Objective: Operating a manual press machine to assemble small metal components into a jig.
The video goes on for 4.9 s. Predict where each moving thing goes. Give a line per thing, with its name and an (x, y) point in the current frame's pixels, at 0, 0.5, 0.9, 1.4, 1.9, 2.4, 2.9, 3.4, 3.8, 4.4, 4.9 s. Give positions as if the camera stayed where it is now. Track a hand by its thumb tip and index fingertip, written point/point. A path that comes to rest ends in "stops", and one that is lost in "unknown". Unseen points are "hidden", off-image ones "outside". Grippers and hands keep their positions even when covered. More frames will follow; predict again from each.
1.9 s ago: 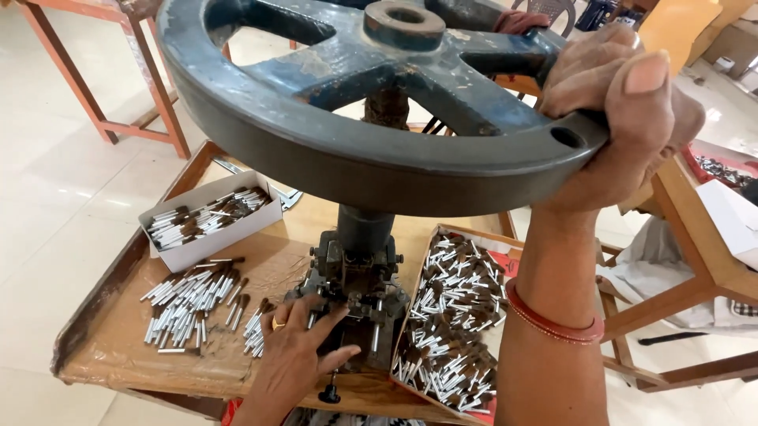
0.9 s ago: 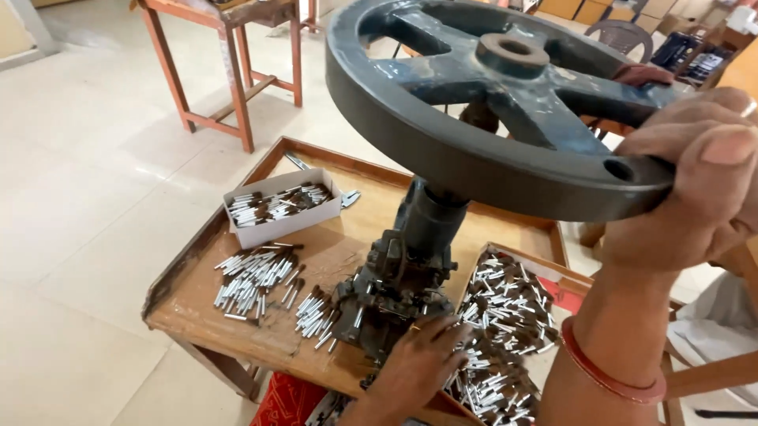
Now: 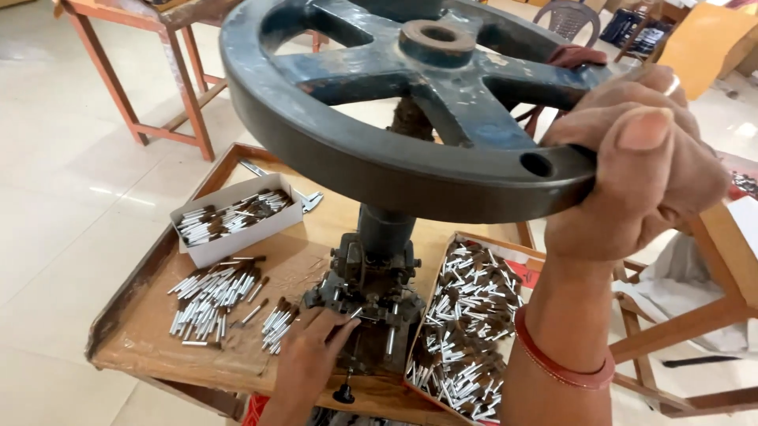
large blue metal press handwheel: (429, 78) (432, 77) (439, 75) (406, 76) (403, 72) (415, 74) (428, 77) (412, 89) (418, 77) stops
small brush with silver ferrule: (354, 314) (367, 305) (371, 307) hidden hidden hidden hidden hidden hidden hidden hidden
small brush with silver ferrule: hidden hidden hidden hidden (261, 326) (349, 316) (371, 307) hidden hidden hidden hidden
small brush with silver ferrule: hidden hidden hidden hidden hidden hidden hidden hidden hidden (273, 308) (360, 308)
left hand: (351, 322)/(341, 318) (374, 349)/(360, 305) (369, 350)/(363, 310) (369, 322)/(365, 309) (272, 328)/(277, 311) (338, 328)/(332, 319) (373, 352)/(360, 306) (370, 332)/(360, 315) (417, 347)/(422, 335) (269, 324)/(265, 318) (365, 328)/(350, 308)
right hand: (643, 125)/(559, 155) (641, 126)/(547, 154) (651, 121)/(553, 150) (501, 139)/(474, 160) (608, 130)/(529, 163) (641, 107)/(557, 136) (666, 103)/(574, 140) (351, 122)/(393, 177) (615, 124)/(541, 155) (621, 128)/(559, 143) (662, 99)/(581, 130)

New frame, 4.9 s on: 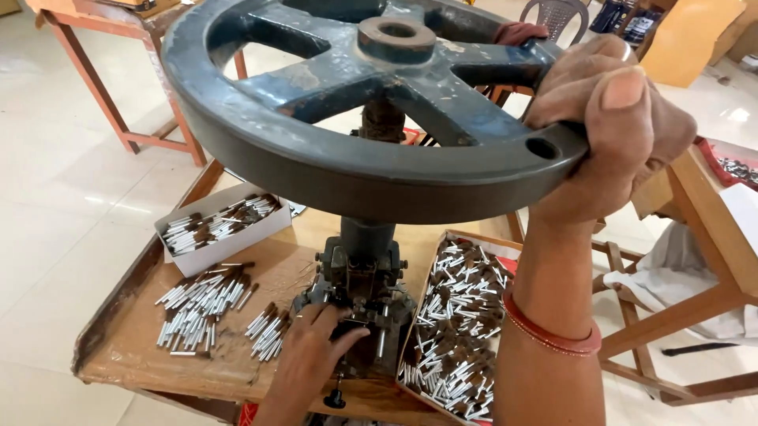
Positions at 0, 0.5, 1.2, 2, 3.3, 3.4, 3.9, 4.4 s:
large blue metal press handwheel: (391, 77) (393, 82) (412, 82) (401, 74) (384, 74) (393, 78) (412, 82) (401, 81)
small brush with silver ferrule: hidden hidden hidden (345, 318) (364, 306) (397, 324) hidden hidden
small brush with silver ferrule: hidden hidden hidden hidden hidden hidden (264, 309) (350, 313)
left hand: (358, 329)/(343, 310) (359, 344)/(352, 315) (430, 367)/(421, 359) (336, 330)/(328, 324) (364, 331)/(367, 316) (376, 337)/(393, 322) (249, 326)/(249, 322) (344, 330)/(338, 322)
right hand: (629, 90)/(556, 123) (525, 115)/(486, 166) (621, 125)/(556, 159) (630, 97)/(561, 119) (580, 136)/(519, 161) (597, 135)/(530, 157) (632, 125)/(555, 146) (642, 111)/(562, 133)

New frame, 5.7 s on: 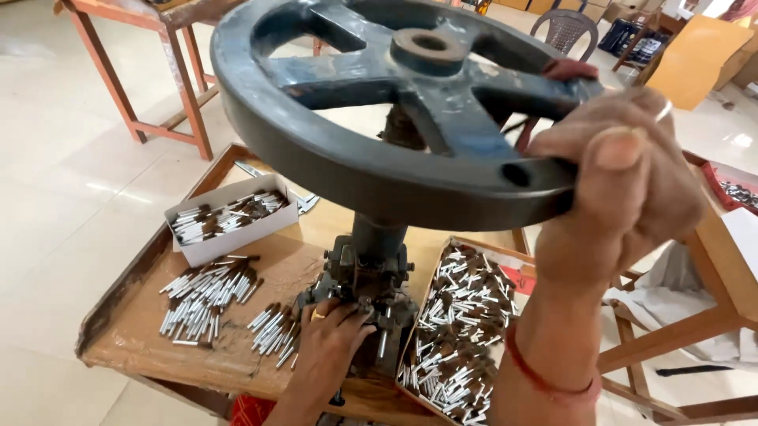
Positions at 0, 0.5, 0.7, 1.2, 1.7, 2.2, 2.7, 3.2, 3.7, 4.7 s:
large blue metal press handwheel: (420, 85) (420, 80) (429, 81) (423, 83) (419, 81) (424, 86) (424, 94) (424, 85) (429, 83) (426, 102)
small brush with silver ferrule: hidden hidden (273, 312) (358, 308) (367, 310) (367, 313) hidden hidden hidden hidden
left hand: (371, 336)/(369, 318) (271, 332)/(268, 318) (261, 326)/(254, 324) (354, 327)/(349, 317) (367, 354)/(358, 315) (357, 351)/(357, 320) (376, 332)/(368, 319) (327, 326)/(325, 321) (321, 332)/(316, 321) (376, 341)/(366, 326)
right hand: (606, 149)/(536, 162) (629, 132)/(559, 147) (632, 129)/(558, 144) (642, 115)/(567, 142) (646, 117)/(567, 138) (648, 124)/(572, 153) (521, 152)/(493, 177) (706, 96)/(612, 136) (654, 111)/(581, 140) (386, 110)/(418, 187)

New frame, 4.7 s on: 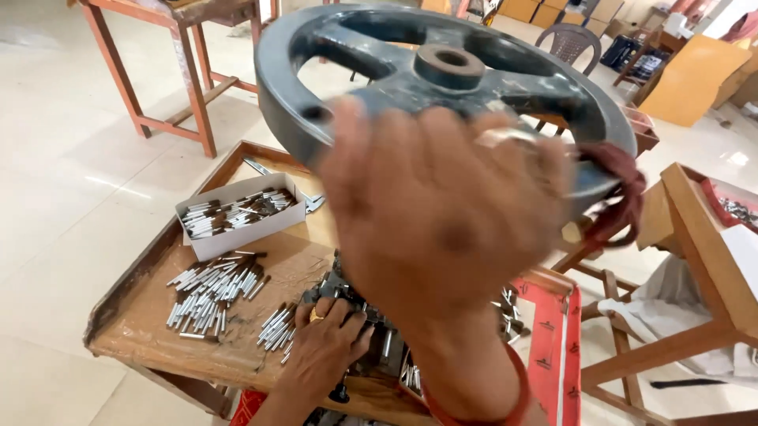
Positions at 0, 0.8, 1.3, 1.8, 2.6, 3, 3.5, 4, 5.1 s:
large blue metal press handwheel: (444, 97) (446, 78) (442, 79) (441, 97) (447, 104) (462, 114) (439, 109) (460, 108) (442, 117)
small brush with silver ferrule: hidden hidden (268, 315) (339, 313) (369, 305) (397, 314) (432, 324) hidden hidden
small brush with silver ferrule: hidden hidden hidden hidden hidden hidden hidden (271, 314) (368, 318)
left hand: (369, 335)/(360, 319) (297, 321)/(286, 313) (257, 326)/(251, 321) (320, 331)/(320, 318) (370, 346)/(361, 304) (365, 336)/(364, 318) (417, 345)/(423, 332) (269, 327)/(264, 321) (364, 340)/(362, 318)
right hand: (406, 103)/(430, 181) (571, 130)/(508, 154) (592, 138)/(532, 163) (633, 148)/(566, 171) (636, 160)/(565, 175) (398, 149)/(421, 208) (621, 174)/(555, 189) (632, 161)/(582, 165) (448, 165)/(451, 218)

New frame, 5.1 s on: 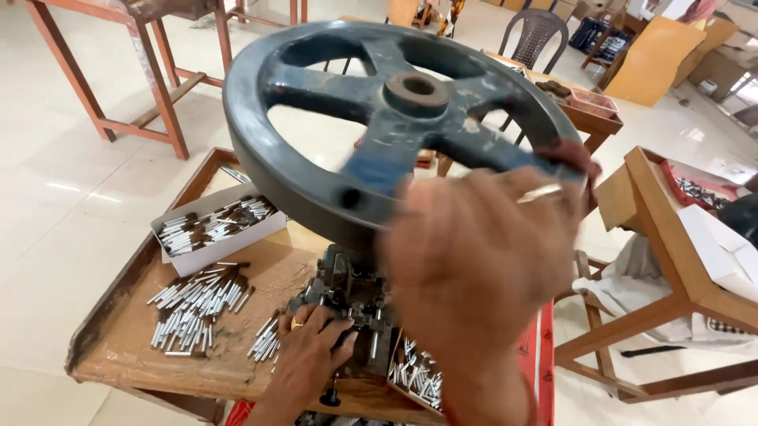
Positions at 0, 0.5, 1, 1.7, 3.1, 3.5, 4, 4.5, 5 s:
large blue metal press handwheel: (409, 120) (410, 111) (427, 113) (407, 106) (413, 103) (444, 103) (412, 108) (415, 104) (417, 99)
small brush with silver ferrule: (355, 317) (413, 324) hidden hidden hidden hidden hidden hidden hidden
small brush with silver ferrule: hidden hidden (269, 319) (340, 312) (422, 318) hidden hidden hidden hidden
small brush with silver ferrule: hidden hidden hidden hidden hidden (266, 327) (347, 312) (355, 306) (355, 304)
left hand: (353, 340)/(349, 317) (395, 343)/(405, 327) (258, 328)/(255, 332) (329, 326)/(324, 317) (407, 348)/(412, 331) (256, 338)/(250, 336) (353, 327)/(339, 310) (357, 348)/(349, 310) (357, 345)/(350, 310)
right hand: (417, 172)/(426, 223) (612, 153)/(545, 172) (575, 173)/(555, 173) (594, 159)/(519, 172) (602, 157)/(538, 166) (593, 170)/(549, 169) (624, 151)/(557, 162) (629, 146)/(558, 161) (626, 142)/(554, 163)

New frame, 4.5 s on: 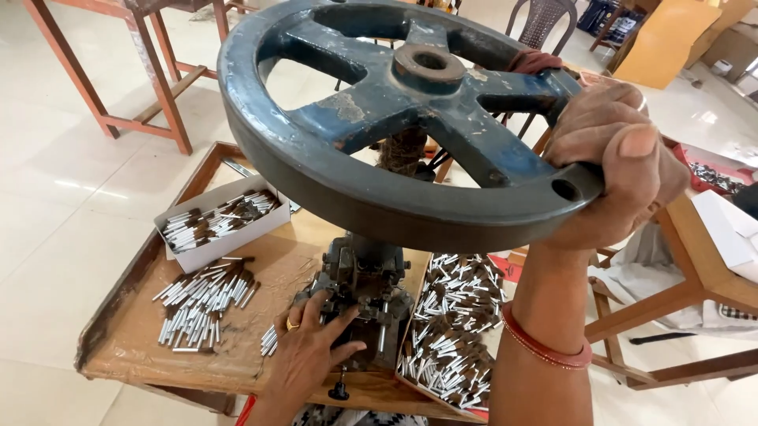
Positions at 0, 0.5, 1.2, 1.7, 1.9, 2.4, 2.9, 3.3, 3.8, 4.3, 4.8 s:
large blue metal press handwheel: (419, 102) (421, 96) (426, 96) (395, 99) (404, 92) (417, 98) (412, 95) (413, 97) (418, 99) (403, 97) (424, 99)
small brush with silver ferrule: (360, 305) (360, 303) (362, 306) (364, 309) (406, 318) hidden hidden hidden hidden hidden hidden
small brush with silver ferrule: hidden hidden hidden hidden hidden (270, 315) (349, 306) (356, 304) (359, 304) (378, 311) hidden
left hand: (363, 347)/(354, 309) (362, 345)/(355, 309) (392, 331)/(403, 321) (359, 328)/(358, 311) (391, 339)/(405, 323) (261, 326)/(258, 325) (349, 321)/(342, 311) (358, 345)/(349, 306) (360, 342)/(356, 311) (372, 331)/(376, 319) (258, 328)/(257, 323)
right hand: (641, 143)/(566, 159) (637, 139)/(562, 161) (633, 137)/(555, 162) (582, 150)/(507, 168) (608, 140)/(543, 159) (617, 145)/(560, 153) (620, 129)/(552, 157) (623, 136)/(554, 160) (607, 148)/(541, 185) (604, 160)/(528, 178) (597, 157)/(547, 162)

